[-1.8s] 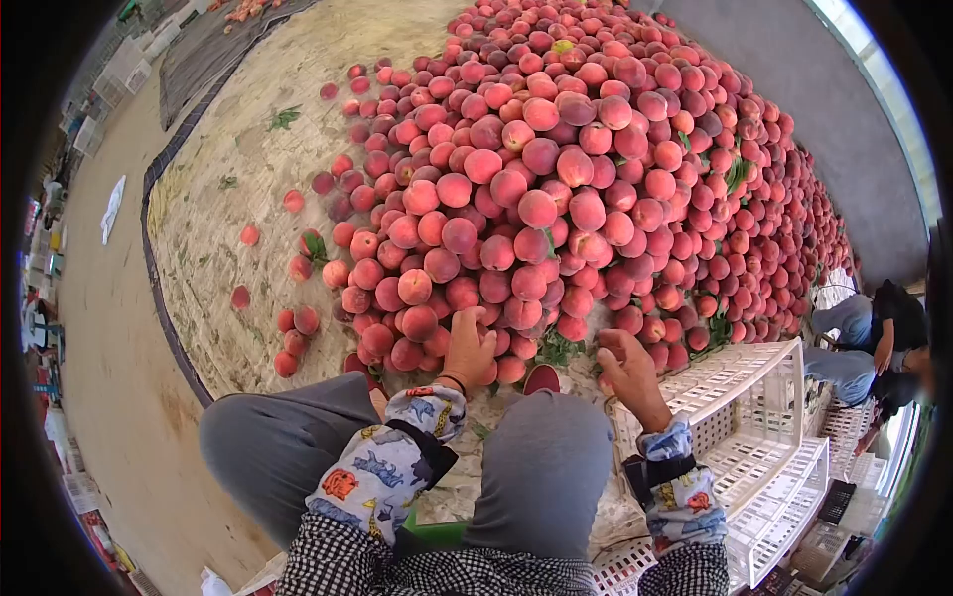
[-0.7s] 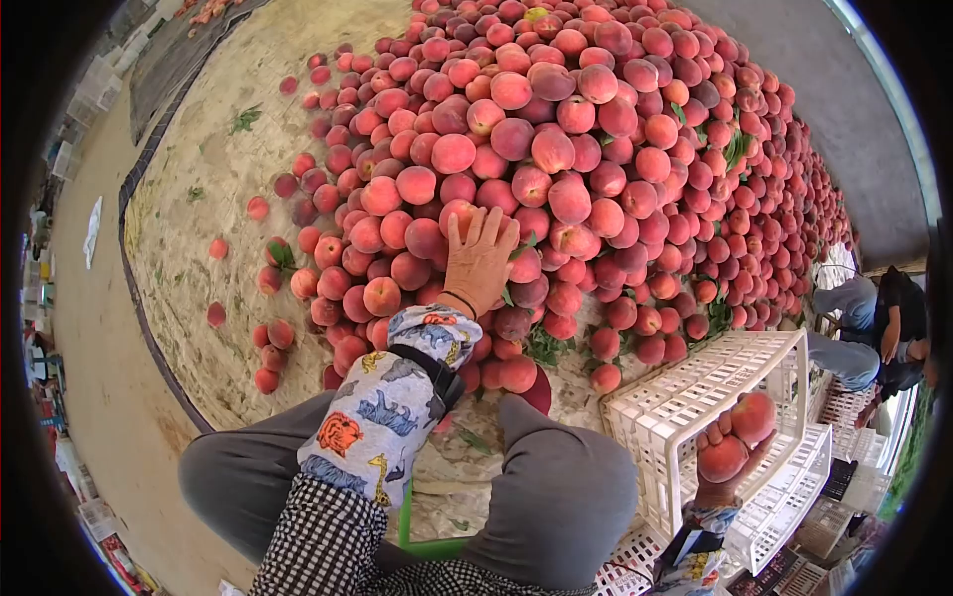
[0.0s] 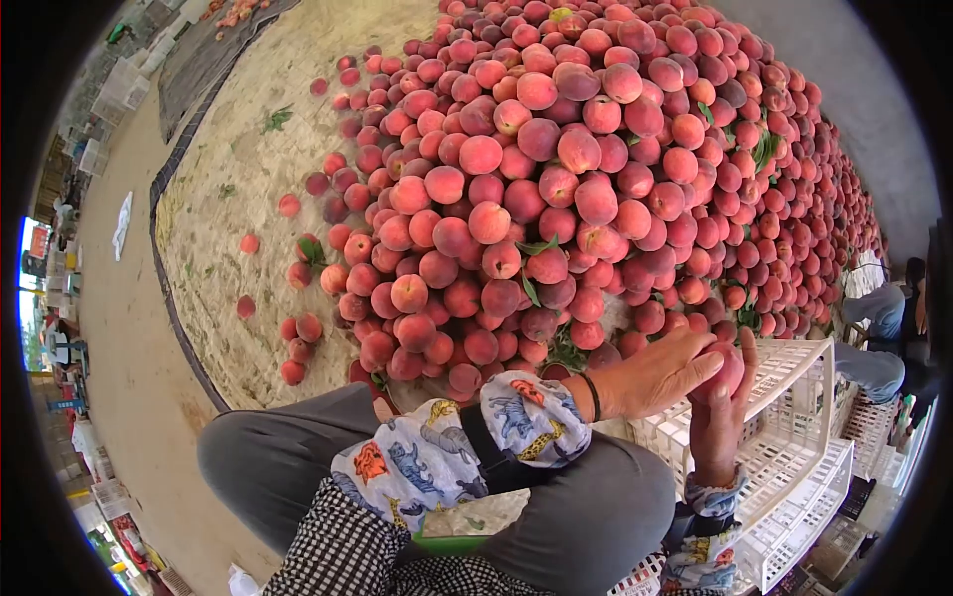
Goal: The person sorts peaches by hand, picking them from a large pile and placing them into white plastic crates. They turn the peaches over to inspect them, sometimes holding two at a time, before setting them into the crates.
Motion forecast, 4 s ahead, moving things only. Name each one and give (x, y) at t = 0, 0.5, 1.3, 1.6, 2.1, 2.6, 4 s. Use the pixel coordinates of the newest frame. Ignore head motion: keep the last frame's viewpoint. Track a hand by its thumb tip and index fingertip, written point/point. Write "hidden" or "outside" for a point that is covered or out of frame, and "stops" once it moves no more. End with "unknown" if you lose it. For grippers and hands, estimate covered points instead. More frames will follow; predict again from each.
red peach: (718, 370) (728, 457) (728, 457) (728, 457) (728, 457) hidden hidden
red and yellow peach: (488, 222) (514, 218) outside outside hidden hidden hidden
red peach: hidden hidden hidden hidden (509, 310) (473, 291) (709, 417)
red peach: hidden hidden hidden hidden (454, 235) (454, 235) (428, 228)
left hand: (697, 353)/(695, 321) (520, 247)/(508, 201) (682, 381)/(688, 347) (489, 303)/(494, 294) (441, 341)/(441, 329) (513, 319)/(497, 281) (466, 258)/(464, 216)
right hand: (741, 389)/(738, 336) (745, 462)/(756, 449) (752, 570)/(759, 548) outside (767, 535)/(779, 520) (572, 347)/(568, 330) (727, 409)/(724, 387)

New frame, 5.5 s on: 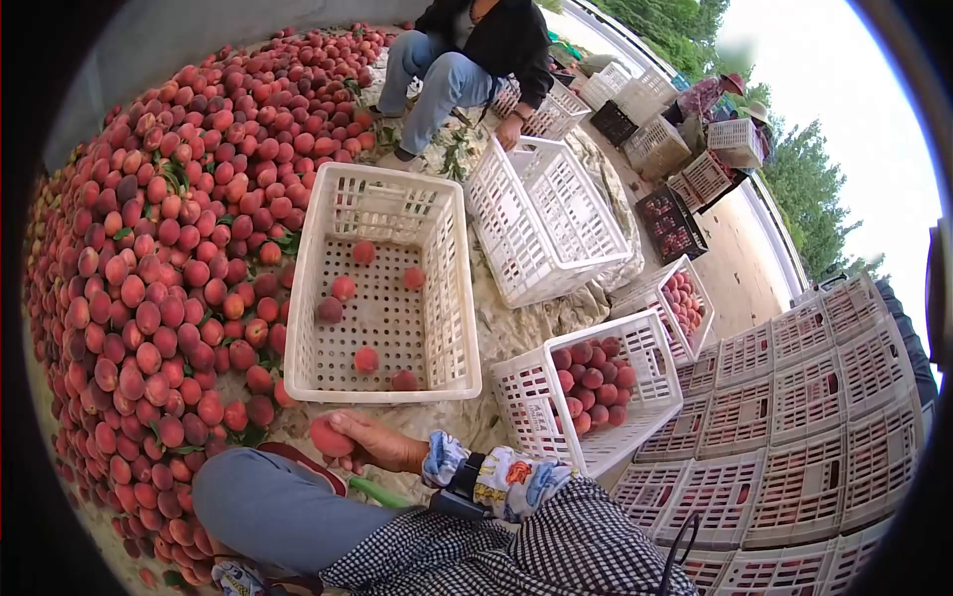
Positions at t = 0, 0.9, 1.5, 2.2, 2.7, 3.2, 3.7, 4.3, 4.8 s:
red and yellow peach: hidden hidden (180, 531) (202, 416) hidden hidden hidden hidden hidden
red peach: hidden hidden hidden (182, 553) (185, 536) (169, 430) hidden hidden hidden
red peach: hidden hidden hidden (210, 510) (210, 510) (196, 500) (182, 490) (319, 318) hidden
red peach: hidden hidden (161, 509) (161, 509) (161, 509) (161, 509) (161, 509) (168, 511) (173, 459)
left hand: (211, 489)/(214, 481) (209, 541)/(207, 532) (184, 530)/(167, 535) (187, 489)/(184, 483) (181, 523)/(185, 521) (186, 479)/(171, 466) (187, 487)/(183, 480) (183, 509)/(160, 502) (160, 453)/(186, 452)
right hand: (337, 412)/(322, 427) (389, 375)/(375, 366) (236, 432)/(232, 431) (186, 411)/(184, 401) (342, 325)/(345, 315) (194, 410)/(192, 384) (281, 331)/(280, 311) (296, 317)/(302, 296) (191, 447)/(159, 417)

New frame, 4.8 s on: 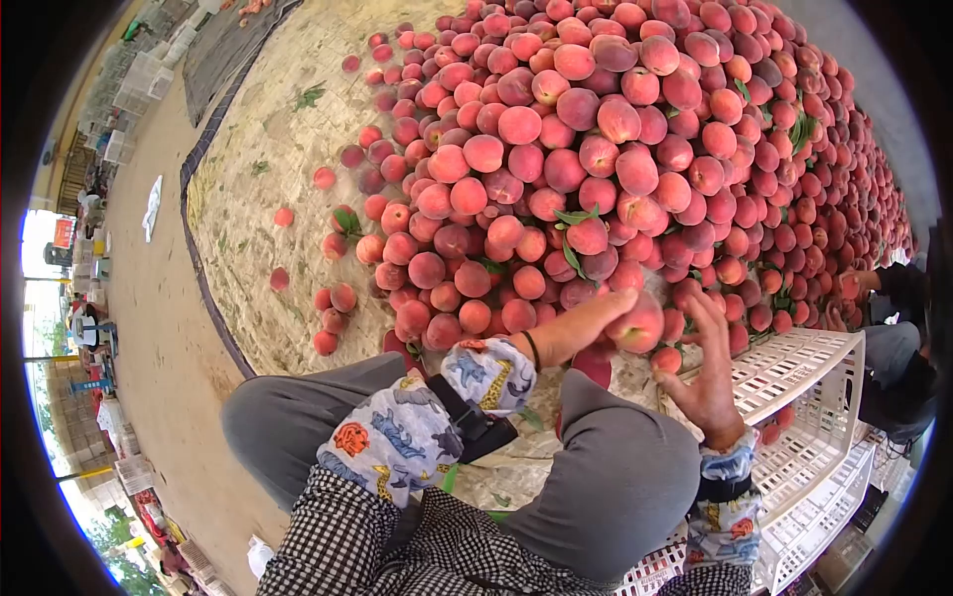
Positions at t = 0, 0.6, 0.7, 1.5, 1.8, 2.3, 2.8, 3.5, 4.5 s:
red peach: (636, 322) (763, 444) (745, 445) hidden hidden hidden hidden hidden hidden
red peach: (472, 279) (502, 255) (502, 250) (724, 368) (762, 453) hidden hidden hidden hidden
red peach: (518, 314) (518, 314) (518, 314) (518, 314) (513, 311) (620, 328) (783, 426) hidden hidden
red peach: hidden hidden hidden (471, 279) (471, 279) (471, 279) (466, 277) (653, 325) hidden
large red peach: hidden hidden hidden hidden hidden hidden hidden (530, 288) (507, 297)
left hand: (626, 289)/(634, 324) (521, 270)/(515, 240) (520, 264)/(509, 243) (646, 330)/(646, 314) (530, 330)/(526, 298) (617, 292)/(631, 315) (489, 293)/(482, 259) (648, 294)/(656, 329) (520, 270)/(525, 280)
right hand: (674, 364)/(701, 308) (781, 434)/(779, 426) (761, 430)/(759, 423) (736, 361)/(738, 336) (784, 440)/(775, 433) (784, 405)/(788, 374) (805, 420)/(800, 396) (744, 408)/(772, 360) (776, 432)/(782, 420)

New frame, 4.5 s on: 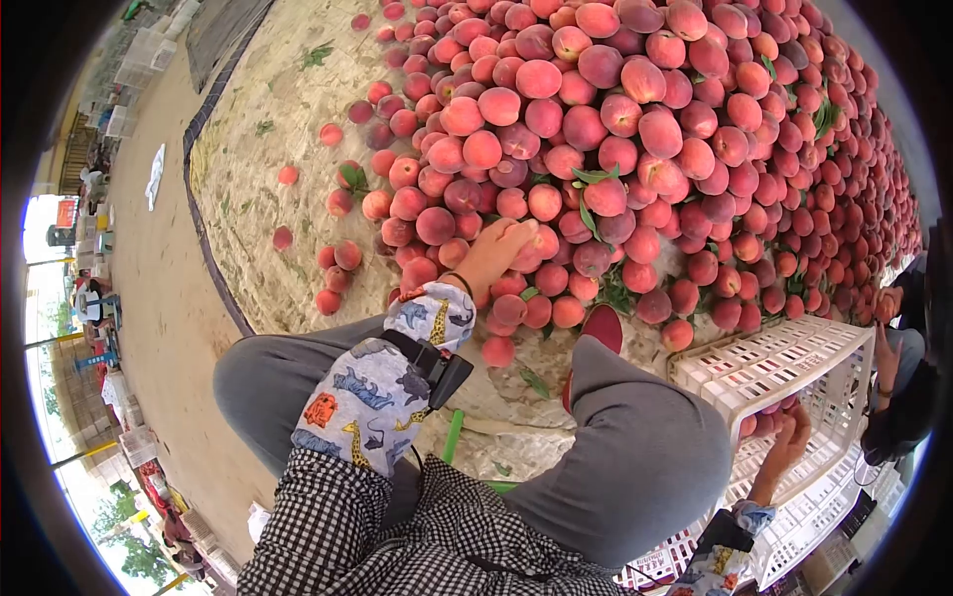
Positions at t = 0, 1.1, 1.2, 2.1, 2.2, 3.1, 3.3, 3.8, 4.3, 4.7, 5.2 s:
empty white plastic crate: (812, 524) (812, 524) (812, 524) (812, 524) (812, 524) (812, 524) (812, 524) (807, 506) (807, 514) (795, 527) (780, 537)
large red peach: (523, 252) (516, 268) (514, 252) hidden hidden (789, 571) (792, 566) hidden hidden hidden hidden
red peach: hidden (540, 240) (539, 239) (748, 508) (778, 563) (772, 568) (775, 566) hidden hidden hidden hidden
left hand: (536, 226)/(540, 238) (530, 244)/(526, 254) (555, 245)/(524, 238) (831, 439)/(836, 364) (833, 529)/(866, 444) (716, 528)/(722, 513) (726, 514)/(720, 504) (726, 513)/(723, 506) (728, 514)/(722, 506) (725, 516)/(720, 503) (761, 584)/(767, 569)
right hand: (785, 419)/(792, 407) (775, 398)/(787, 379) (743, 392)/(753, 372) (810, 516)/(828, 429) (822, 563)/(849, 462) (794, 572)/(791, 564) (798, 561)/(794, 563) (785, 524)/(780, 524) (783, 521)/(779, 526) (761, 527)/(752, 529) (781, 519)/(784, 514)

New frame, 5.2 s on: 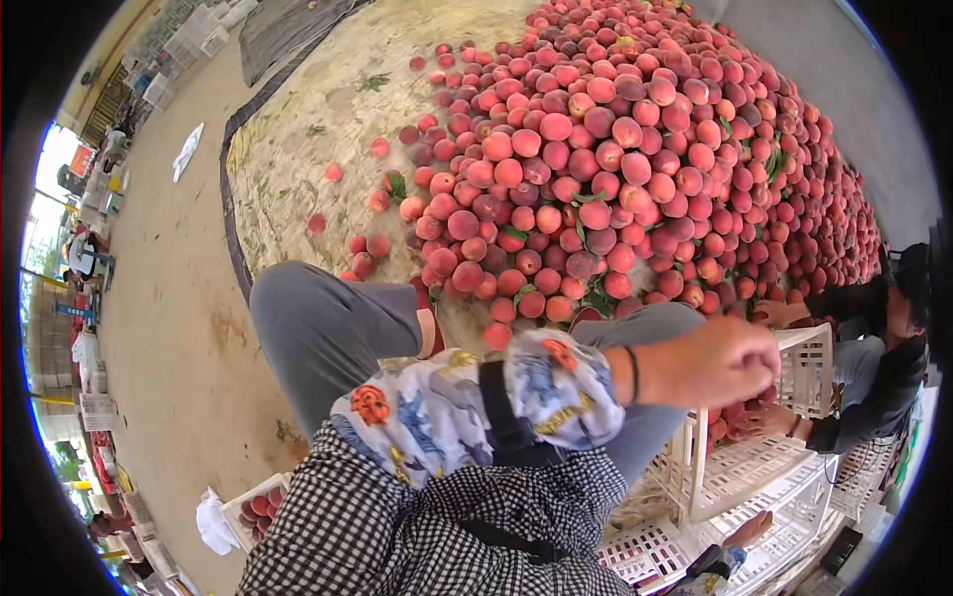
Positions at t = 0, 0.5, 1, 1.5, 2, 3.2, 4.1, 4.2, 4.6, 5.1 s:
empty white plastic crate: (767, 529) (790, 471) stops
red peach: (468, 276) (466, 271) (493, 266) (627, 269) (619, 267) hidden hidden hidden hidden hidden
red peach: hidden hidden hidden hidden hidden (503, 306) (648, 253) (669, 268) (770, 351) hidden
left hand: (754, 374)/(756, 376) (472, 288)/(456, 274) (506, 265)/(492, 263) (526, 289)/(522, 268) (531, 275)/(522, 263) (528, 320)/(509, 292) (637, 274)/(642, 231) (661, 277)/(671, 230) (554, 281)/(548, 268) (530, 332)/(525, 326)
right hand: (765, 511)/(767, 510) (707, 358)/(706, 341) (625, 280)/(619, 275) (659, 270)/(636, 272) (641, 277)/(619, 276) (731, 392)/(723, 395) (695, 242)/(653, 242) (699, 245)/(655, 238) (787, 364)/(759, 331) (725, 403)/(723, 402)

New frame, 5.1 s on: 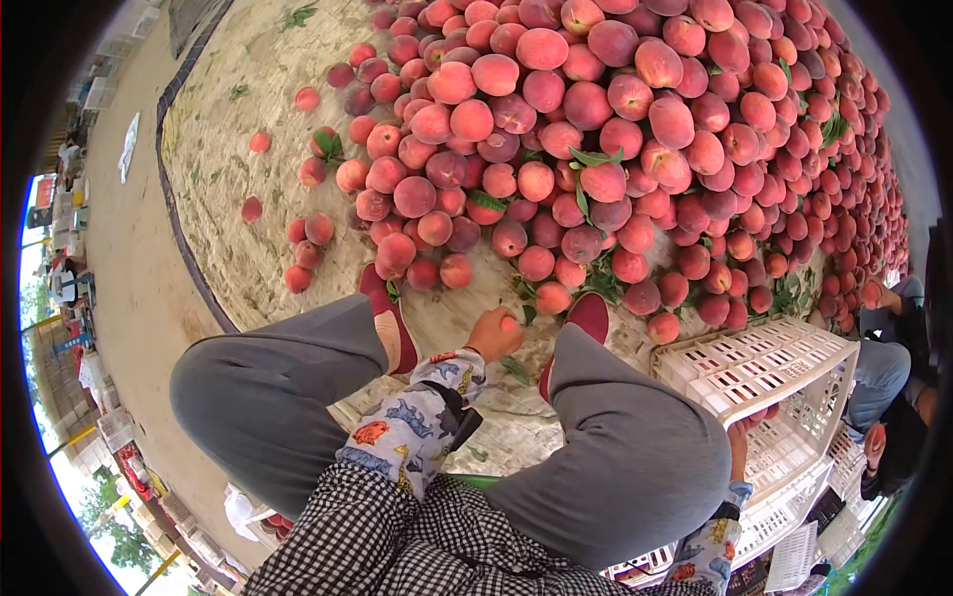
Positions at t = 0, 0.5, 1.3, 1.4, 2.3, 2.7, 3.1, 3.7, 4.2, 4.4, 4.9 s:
red peach: (505, 323) (695, 317) (647, 332) (634, 337) (745, 440) hidden hidden hidden hidden hidden hidden
red peach: (536, 262) (536, 262) (531, 284) (548, 276) (767, 416) hidden hidden hidden hidden hidden hidden
dark red peach: (414, 197) (414, 197) (414, 197) (414, 197) (417, 194) (464, 213) (687, 303) (761, 440) hidden hidden hidden
red peach: (396, 250) (396, 250) (396, 250) (396, 250) (396, 250) (396, 250) (396, 250) (404, 248) (578, 249) (733, 324) (767, 446)
left hand: (517, 330)/(511, 320) (666, 282)/(677, 273) (536, 292)/(532, 269) (556, 287)/(549, 267) (438, 200)/(399, 182) (449, 199)/(472, 201) (656, 286)/(661, 280) (420, 252)/(395, 230) (588, 226)/(602, 237) (712, 292)/(714, 271) (456, 158)/(425, 184)
right hand: (738, 420)/(736, 412) (729, 317)/(711, 279) (658, 300)/(645, 289) (639, 303)/(631, 284) (771, 423)/(753, 411) (783, 413)/(786, 402) (708, 323)/(708, 254) (775, 442)/(761, 425) (805, 407)/(807, 383) (785, 349)/(766, 281) (774, 437)/(780, 429)

